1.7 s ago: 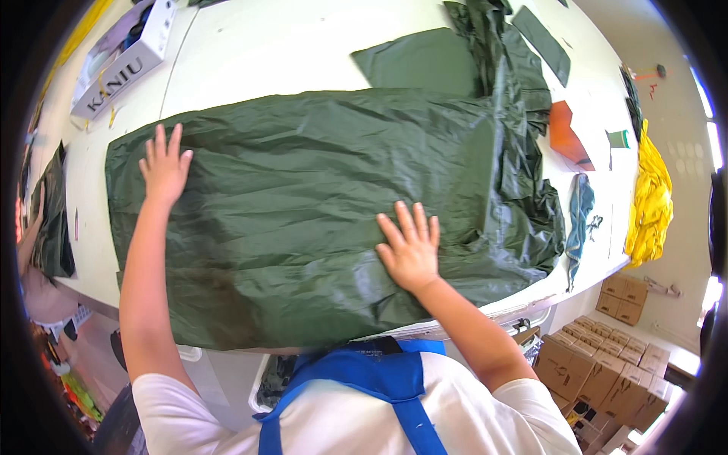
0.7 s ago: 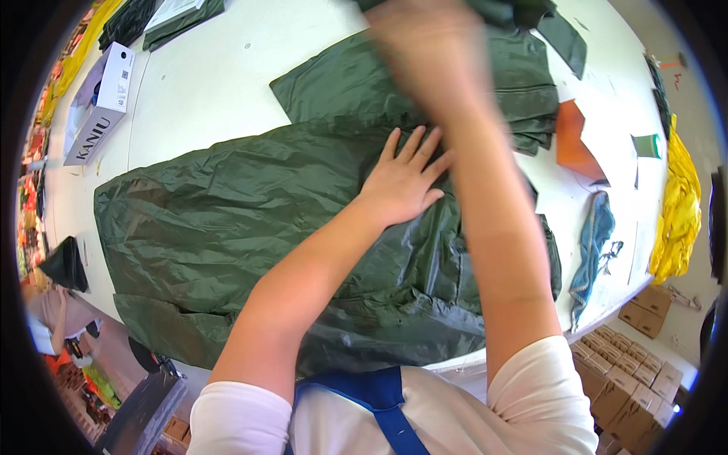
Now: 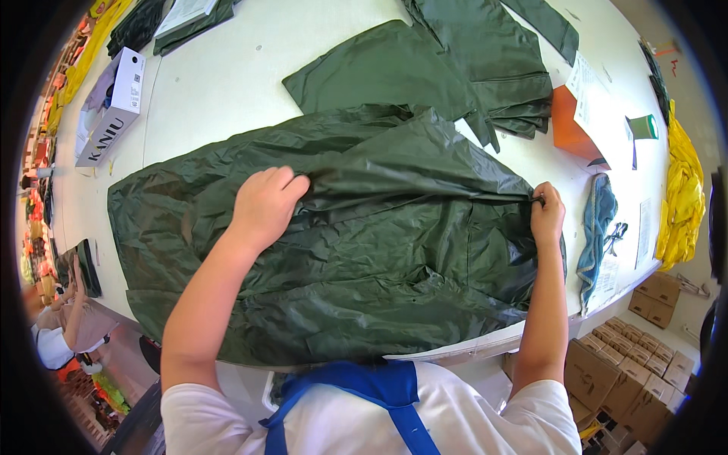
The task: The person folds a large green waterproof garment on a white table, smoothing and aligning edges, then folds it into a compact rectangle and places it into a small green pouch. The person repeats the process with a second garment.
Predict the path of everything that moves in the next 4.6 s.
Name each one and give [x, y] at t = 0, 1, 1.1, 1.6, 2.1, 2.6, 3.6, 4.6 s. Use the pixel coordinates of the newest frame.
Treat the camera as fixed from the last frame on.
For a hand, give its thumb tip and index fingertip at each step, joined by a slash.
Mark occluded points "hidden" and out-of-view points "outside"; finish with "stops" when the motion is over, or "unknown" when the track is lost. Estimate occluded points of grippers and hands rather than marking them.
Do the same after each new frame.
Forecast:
large green waterproof garment: [336, 239] [360, 228] [340, 234] [259, 296] [249, 325] [350, 268] [349, 244] [349, 230]
left hand: [291, 196]/[300, 186] [292, 148]/[274, 115] [203, 190]/[183, 176] [260, 339]/[229, 272] [307, 389]/[299, 352] [188, 298]/[179, 276] [405, 139]/[396, 115] [403, 142]/[397, 132]
right hand: [538, 203]/[538, 195] [465, 202]/[473, 165] [434, 207]/[441, 167] [301, 305]/[300, 259] [372, 284]/[352, 261] [537, 230]/[539, 209] [585, 270]/[584, 280] [432, 123]/[430, 115]

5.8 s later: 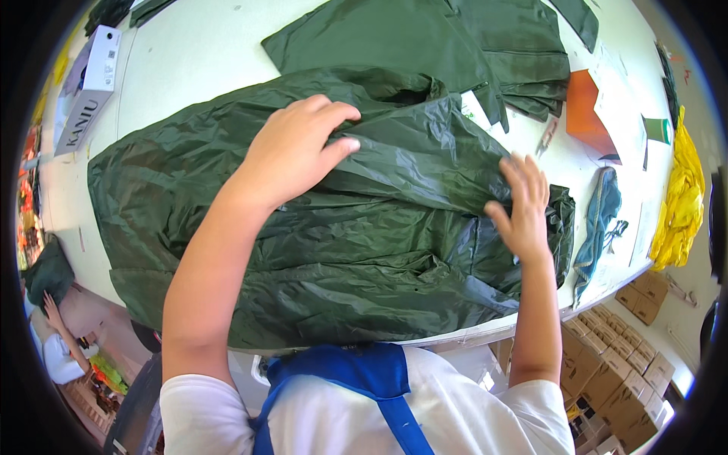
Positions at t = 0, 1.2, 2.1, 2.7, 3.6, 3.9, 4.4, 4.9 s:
large green waterproof garment: [336, 216] [259, 237] [249, 227] [227, 232] [245, 225] [242, 223] [250, 219] [256, 221]
left hand: [350, 143]/[347, 114] [179, 192]/[177, 167] [104, 171]/[105, 162] [116, 208]/[118, 191] [162, 174]/[172, 162] [146, 171]/[150, 158] [157, 146]/[153, 135] [164, 131]/[164, 114]
right hand: [492, 202]/[512, 161] [441, 113]/[429, 104] [435, 73]/[440, 70] [437, 74]/[440, 71] [437, 73]/[440, 72] [437, 75]/[440, 74] [433, 75]/[437, 74] [447, 95]/[437, 71]

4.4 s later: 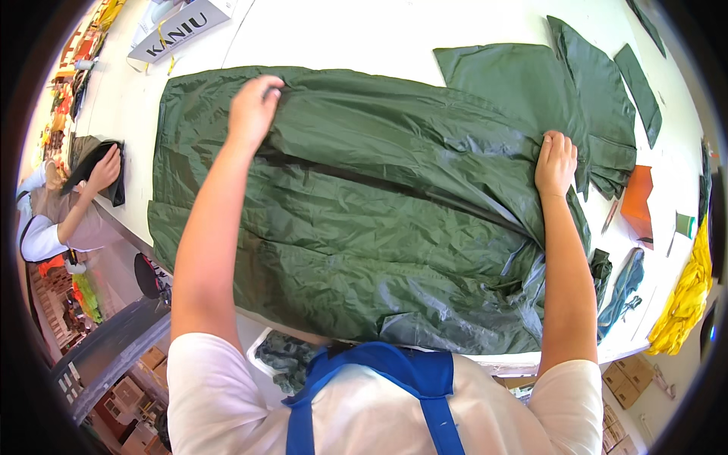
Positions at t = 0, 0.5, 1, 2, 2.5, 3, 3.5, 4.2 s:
large green waterproof garment: [364, 205] [364, 209] [360, 240] [342, 223] [364, 199] [362, 198] [354, 212] [406, 273]
left hand: [277, 93]/[278, 81] [284, 83]/[288, 67] [303, 260]/[303, 229] [298, 132]/[289, 100] [262, 91]/[253, 93] [291, 87]/[289, 64] [288, 87]/[299, 75] [327, 287]/[325, 257]
right hand: [547, 138]/[549, 137] [555, 158]/[552, 136] [510, 303]/[519, 274] [545, 188]/[558, 162] [520, 163]/[531, 137] [524, 163]/[531, 138] [566, 167]/[567, 147] [542, 316]/[551, 299]

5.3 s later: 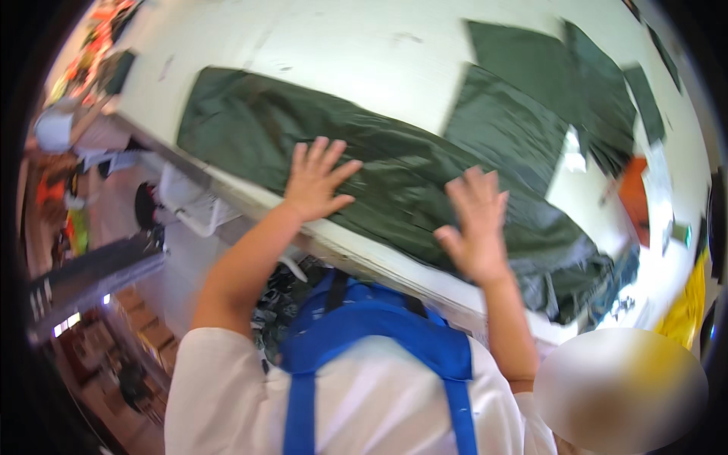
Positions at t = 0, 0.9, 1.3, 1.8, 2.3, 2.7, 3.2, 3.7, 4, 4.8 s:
large green waterproof garment: [387, 176] [333, 155] [375, 184] [403, 176] [521, 211] [490, 206] [491, 235] [474, 230] stops
left hand: [348, 198]/[356, 161] [209, 97]/[201, 83] [197, 127]/[199, 122] unknown
right hand: [441, 232]/[452, 187] [414, 235]/[416, 205] [360, 225]/[405, 183] [358, 225]/[382, 190] [362, 229]/[371, 204] [525, 297]/[522, 287] [575, 300]/[576, 302] [528, 299]/[532, 295] [582, 306]/[581, 302] [551, 312]/[549, 317]

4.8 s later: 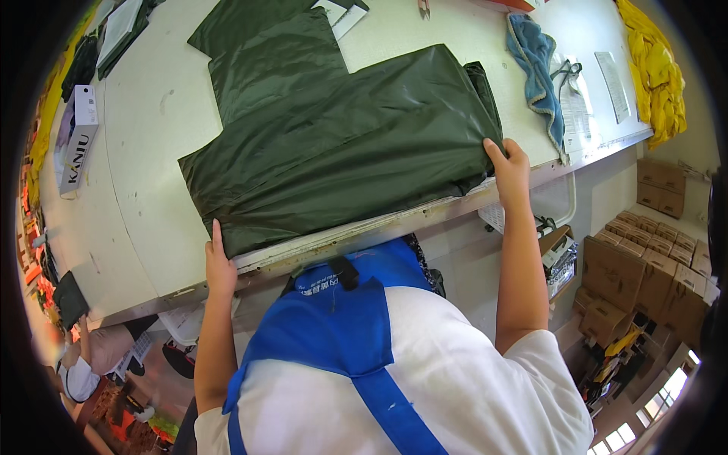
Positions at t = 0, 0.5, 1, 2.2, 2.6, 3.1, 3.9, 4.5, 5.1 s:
large green waterproof garment: [347, 154] [328, 155] [342, 164] [349, 167] [344, 165] [454, 139] [445, 144] [448, 122] [444, 129]
left hand: [224, 260]/[214, 220] [226, 256]/[212, 219] [227, 252]/[211, 223] [274, 192]/[261, 158] [220, 215]/[205, 206] [440, 217]/[443, 141] [381, 158]/[352, 136] [446, 201]/[484, 168] [403, 194]/[389, 153]
right hand: [484, 145]/[492, 152] [462, 96]/[463, 105] [496, 127]/[504, 138] [465, 120]/[473, 95] [376, 158]/[393, 115] [406, 145]/[382, 130] [518, 191]/[513, 182] [505, 174]/[509, 164] [529, 125]/[514, 125]

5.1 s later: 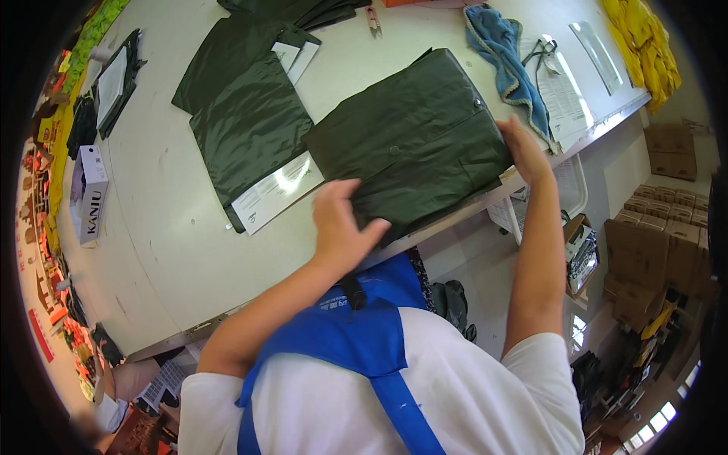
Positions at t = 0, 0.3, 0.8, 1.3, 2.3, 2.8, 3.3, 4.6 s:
large green waterproof garment: [409, 146] [400, 154] [338, 177] [341, 187] [292, 196] [314, 204] [315, 280] [328, 240]
small green pouch: [253, 131] [253, 131] [253, 131] [253, 131] [253, 131] [253, 131] [253, 131] [222, 182]
left hand: [376, 220]/[354, 183] [333, 215]/[358, 205] [319, 226]/[339, 208] [309, 234]/[329, 215] [346, 230]/[346, 224] [325, 254]/[326, 237] [280, 279]/[282, 255] [287, 235]/[276, 227]
right hand: [501, 119]/[489, 123] [474, 145]/[466, 140] [376, 268]/[371, 259] [387, 150]/[384, 149] [351, 216]/[334, 173] [377, 214]/[341, 177] [376, 279]/[342, 244] [339, 221]/[329, 168]

